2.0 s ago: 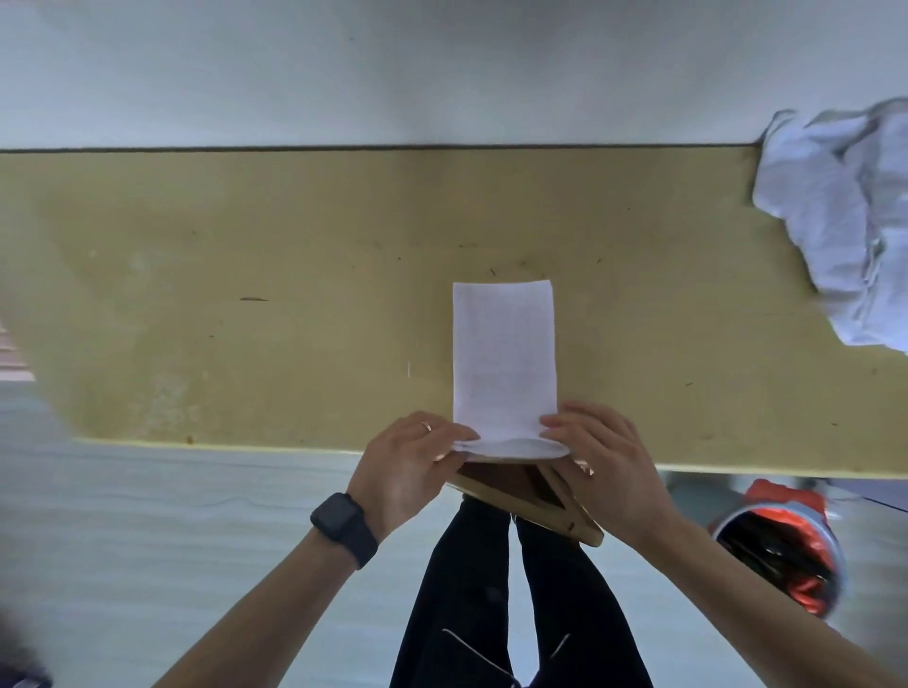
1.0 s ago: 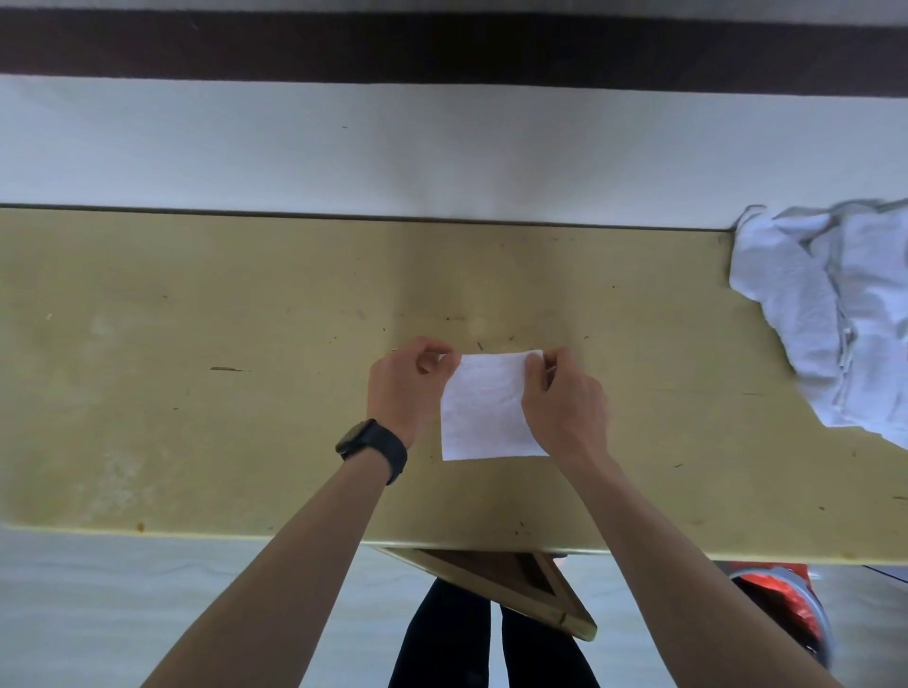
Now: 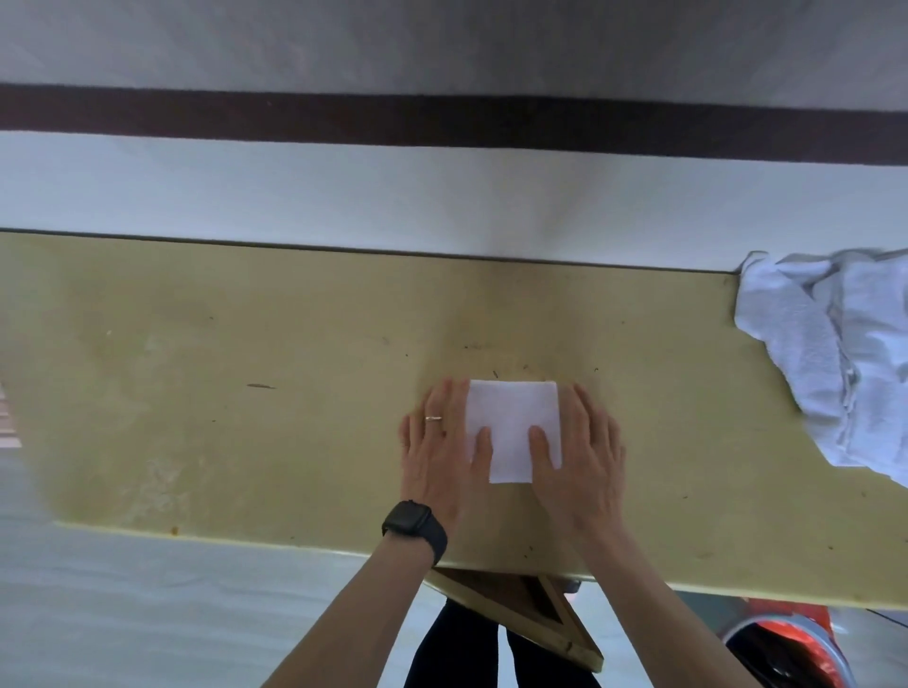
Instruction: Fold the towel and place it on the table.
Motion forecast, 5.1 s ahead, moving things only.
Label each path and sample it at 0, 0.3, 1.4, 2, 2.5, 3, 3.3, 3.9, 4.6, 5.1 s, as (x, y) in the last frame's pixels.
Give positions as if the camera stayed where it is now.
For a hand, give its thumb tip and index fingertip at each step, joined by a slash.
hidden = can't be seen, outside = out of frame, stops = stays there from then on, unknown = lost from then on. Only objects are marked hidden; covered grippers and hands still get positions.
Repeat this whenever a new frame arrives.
left hand: (481, 426)/(458, 382) (477, 405)/(438, 401) unknown
right hand: (541, 427)/(571, 387) (535, 402)/(556, 405) unknown

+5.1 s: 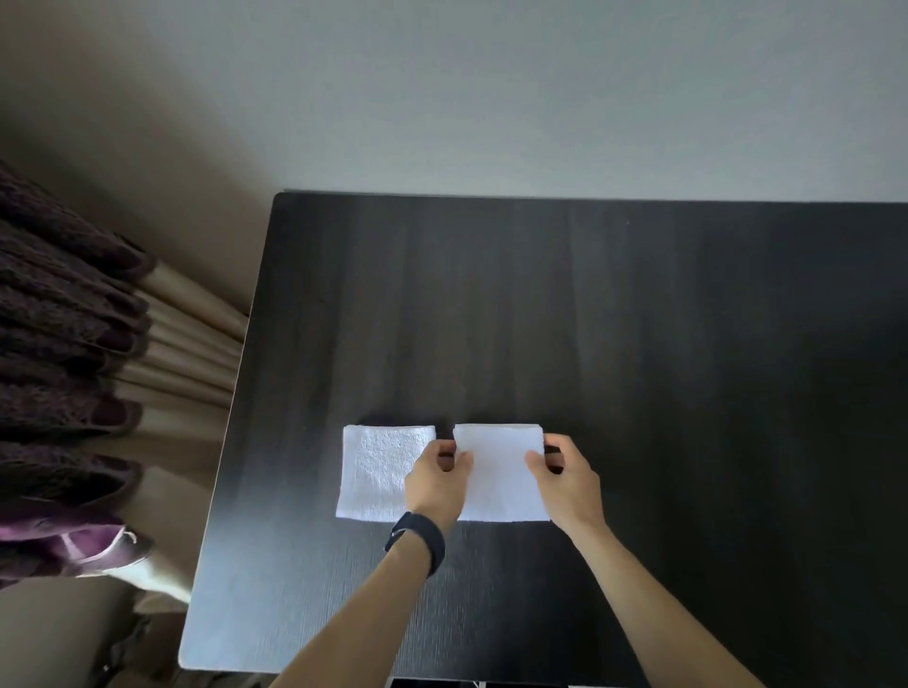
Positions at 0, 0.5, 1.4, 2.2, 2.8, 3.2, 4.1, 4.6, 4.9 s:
left hand: (466, 449)/(458, 447) (482, 472)/(471, 436) (495, 498)/(494, 450) unknown
right hand: (532, 450)/(540, 437) (541, 461)/(550, 436) (525, 492)/(538, 451) unknown

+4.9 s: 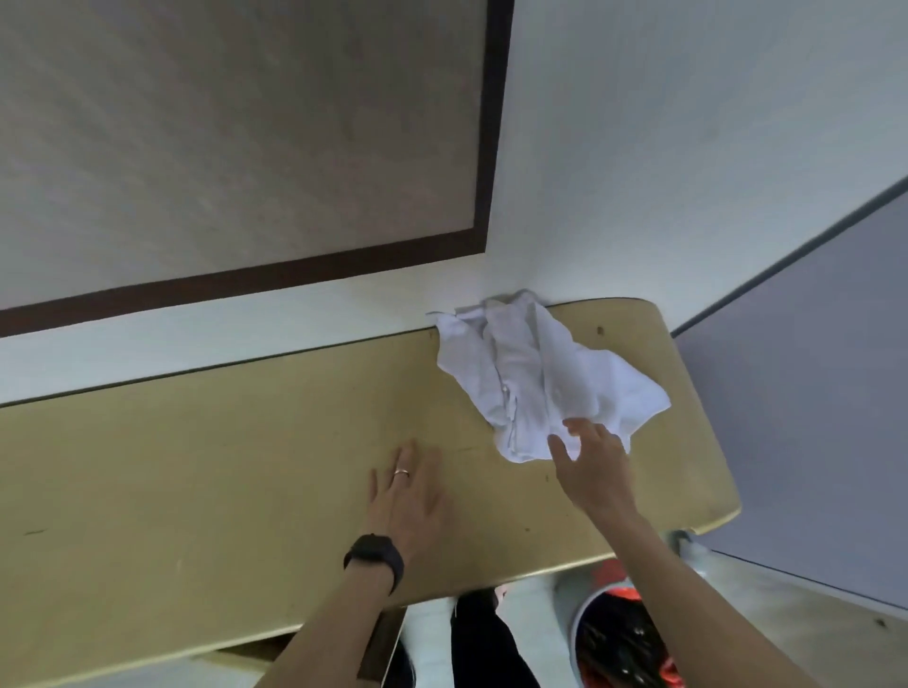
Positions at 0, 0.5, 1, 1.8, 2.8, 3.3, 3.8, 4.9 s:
small white towel: (593, 380) (587, 383) (532, 462) (280, 450) (325, 557) (337, 539) (341, 535) (313, 486)
left hand: (444, 486)/(431, 441) (442, 493)/(429, 441) (488, 420)/(491, 396) (19, 474)/(42, 464) (189, 660)/(200, 646) (212, 525)/(218, 518) (219, 514)/(219, 510) (239, 596)/(232, 579)
right hand: (553, 438)/(564, 426) (596, 412)/(590, 413) (522, 411)/(483, 409) (310, 448)/(312, 442) (376, 625)/(375, 616) (377, 504)/(373, 494) (381, 496)/(382, 491) (299, 536)/(296, 514)

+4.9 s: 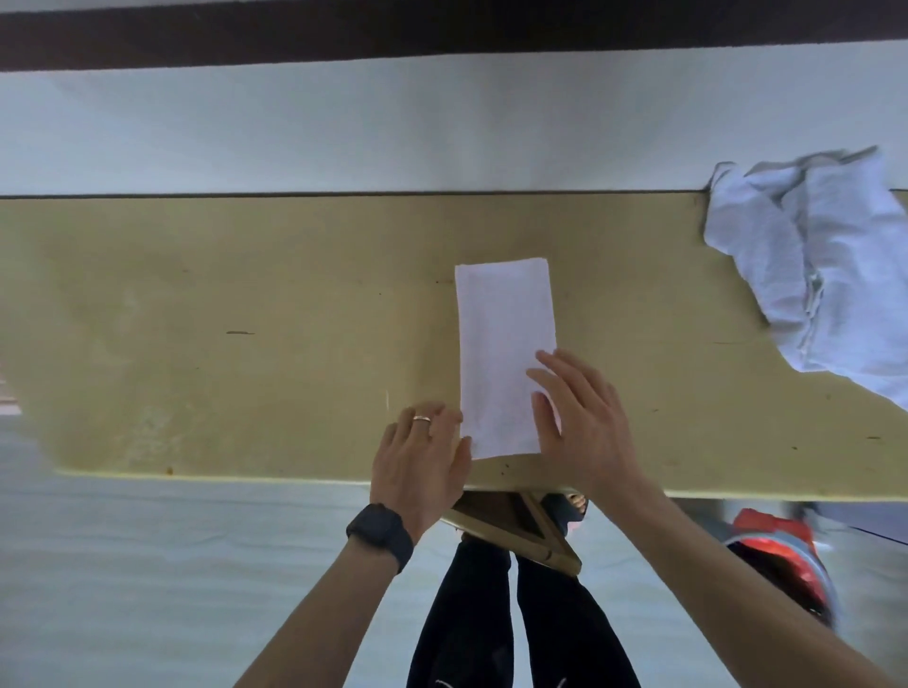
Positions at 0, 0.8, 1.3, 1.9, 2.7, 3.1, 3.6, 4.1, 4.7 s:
small white towel: (505, 355) (517, 414) (520, 385) (522, 373) (524, 369) (525, 367) (524, 374) (499, 386) hidden
left hand: (461, 441)/(454, 422) (449, 487)/(476, 485) (488, 354)/(490, 347) (489, 319)/(491, 316) (510, 377)/(505, 332) (503, 361)/(499, 317) (495, 343)/(469, 350) (461, 375)/(450, 358) unknown
right hand: (543, 393)/(536, 369) (552, 505)/(546, 497) (569, 371)/(564, 385) (577, 336)/(576, 341) (542, 379)/(557, 340) (544, 378)/(571, 337) (558, 368)/(569, 365) (536, 387)/(539, 373) unknown

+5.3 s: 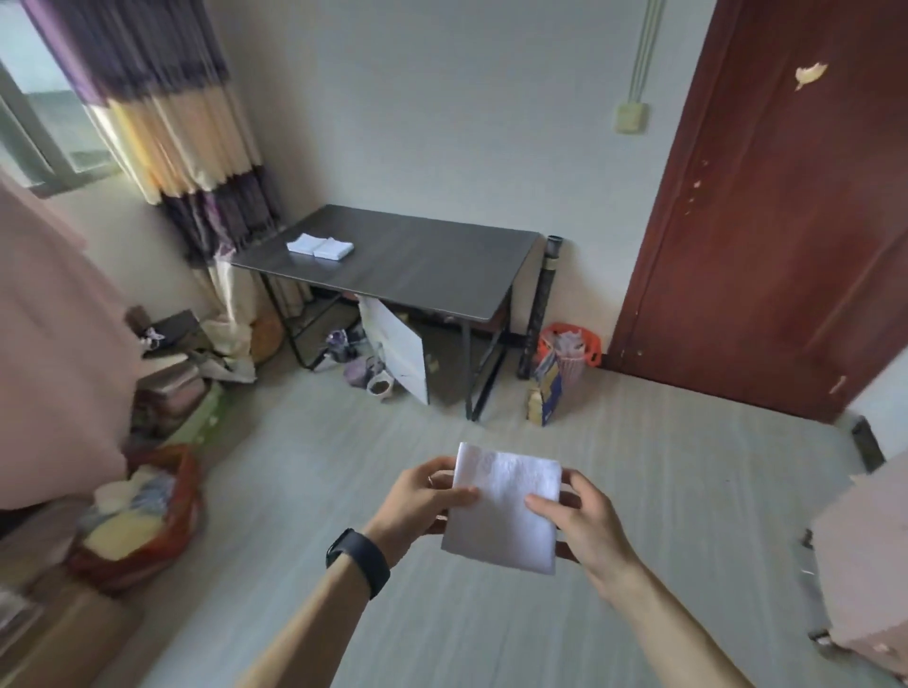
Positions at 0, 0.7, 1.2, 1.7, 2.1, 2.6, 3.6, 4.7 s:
small white towel: (502, 508) (322, 294) (281, 243) (286, 220) (293, 225) (304, 240) (305, 243) hidden
left hand: (479, 494)/(475, 481) (305, 294)/(300, 288) (270, 242)/(270, 238) (277, 218)/(277, 219) (287, 217)/(287, 222) (299, 234)/(300, 236) (303, 241)/(308, 237) (382, 263)/(403, 256)
right hand: (528, 500)/(533, 482) (335, 289)/(338, 273) (291, 238)/(293, 230) (295, 217)/(297, 212) (302, 223)/(309, 223) (313, 239)/(320, 241) (307, 242)/(320, 241) (360, 273)/(379, 282)

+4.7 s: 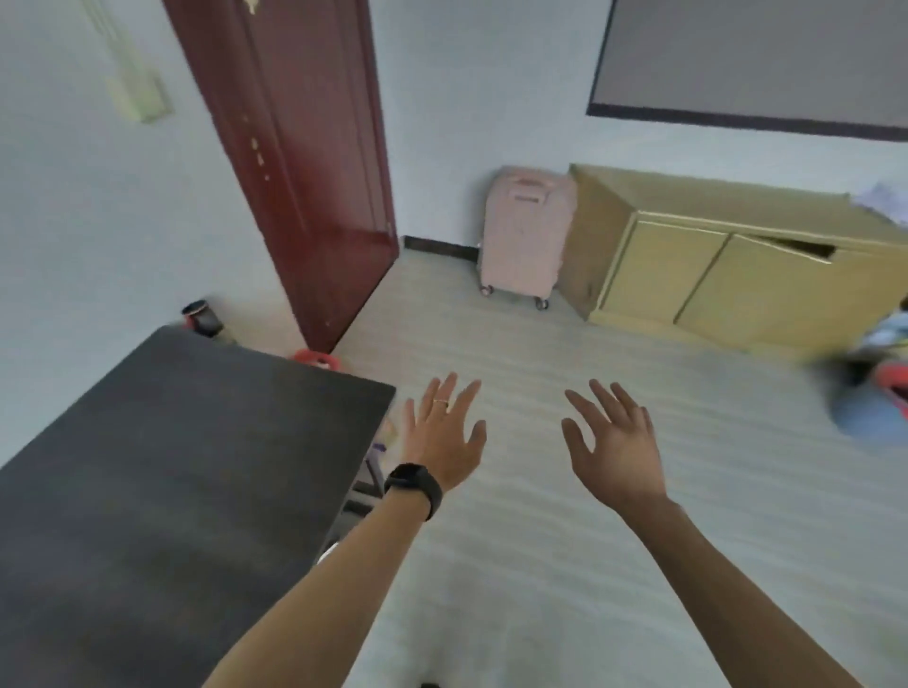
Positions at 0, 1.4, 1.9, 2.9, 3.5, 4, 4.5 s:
small white towel: hidden outside outside outside outside outside (860, 153)
left hand: (482, 420)/(477, 379) outside outside (876, 228)/(864, 216) outside (897, 140)/(892, 146) (837, 134)/(828, 141)
right hand: (569, 422)/(569, 397) outside outside outside outside outside (904, 140)/(902, 141)

